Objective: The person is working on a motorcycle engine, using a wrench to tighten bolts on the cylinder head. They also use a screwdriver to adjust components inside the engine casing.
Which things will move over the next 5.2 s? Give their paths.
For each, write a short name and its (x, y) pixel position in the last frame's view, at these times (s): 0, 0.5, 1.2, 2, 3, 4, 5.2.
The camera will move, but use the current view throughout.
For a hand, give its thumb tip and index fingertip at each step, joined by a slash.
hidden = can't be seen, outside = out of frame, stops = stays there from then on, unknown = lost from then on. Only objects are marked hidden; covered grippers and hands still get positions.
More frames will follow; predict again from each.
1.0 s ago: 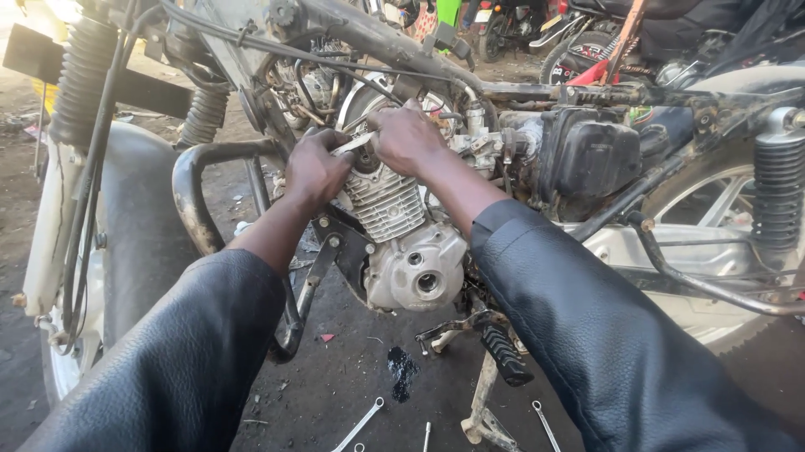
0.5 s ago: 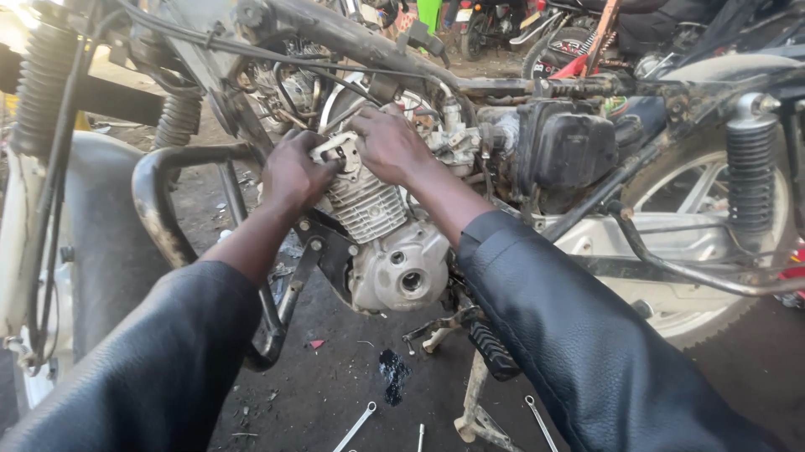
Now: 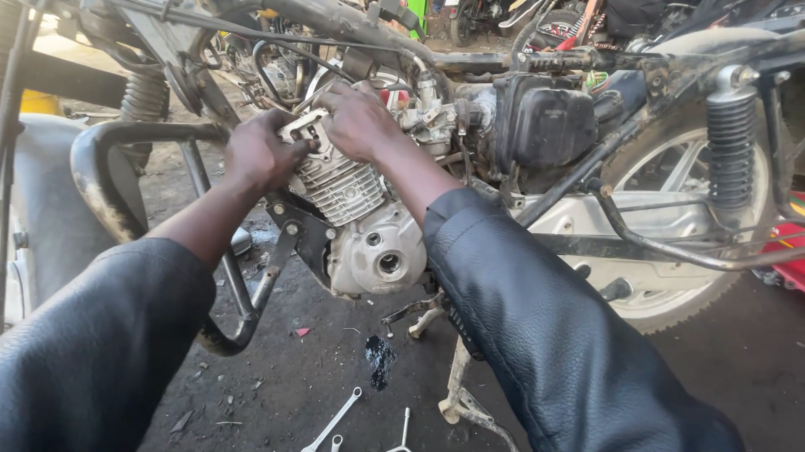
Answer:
left hand: (316, 141)/(290, 121) (315, 130)/(289, 122) (320, 134)/(294, 123) (313, 141)/(299, 130) (316, 143)/(307, 129) (302, 145)/(316, 116) (325, 137)/(323, 109)
right hand: (326, 118)/(316, 96) (323, 124)/(315, 101) (324, 126)/(318, 103) (340, 123)/(313, 100) (336, 113)/(326, 113) (323, 104)/(322, 121) (332, 112)/(328, 126)

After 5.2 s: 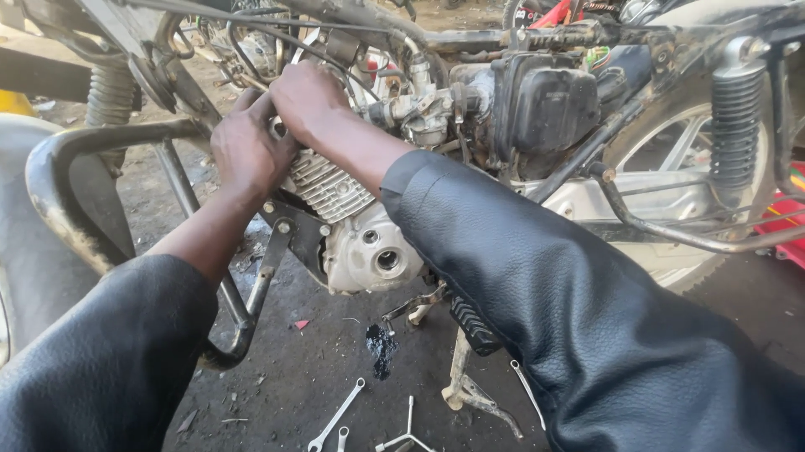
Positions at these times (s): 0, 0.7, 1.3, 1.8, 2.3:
left hand: (293, 124)/(289, 93) (254, 104)/(261, 122) (234, 98)/(261, 124) stops
right hand: (301, 96)/(299, 111) (295, 101)/(301, 109) (301, 115)/(302, 101) (299, 118)/(304, 103) (299, 111)/(306, 99)

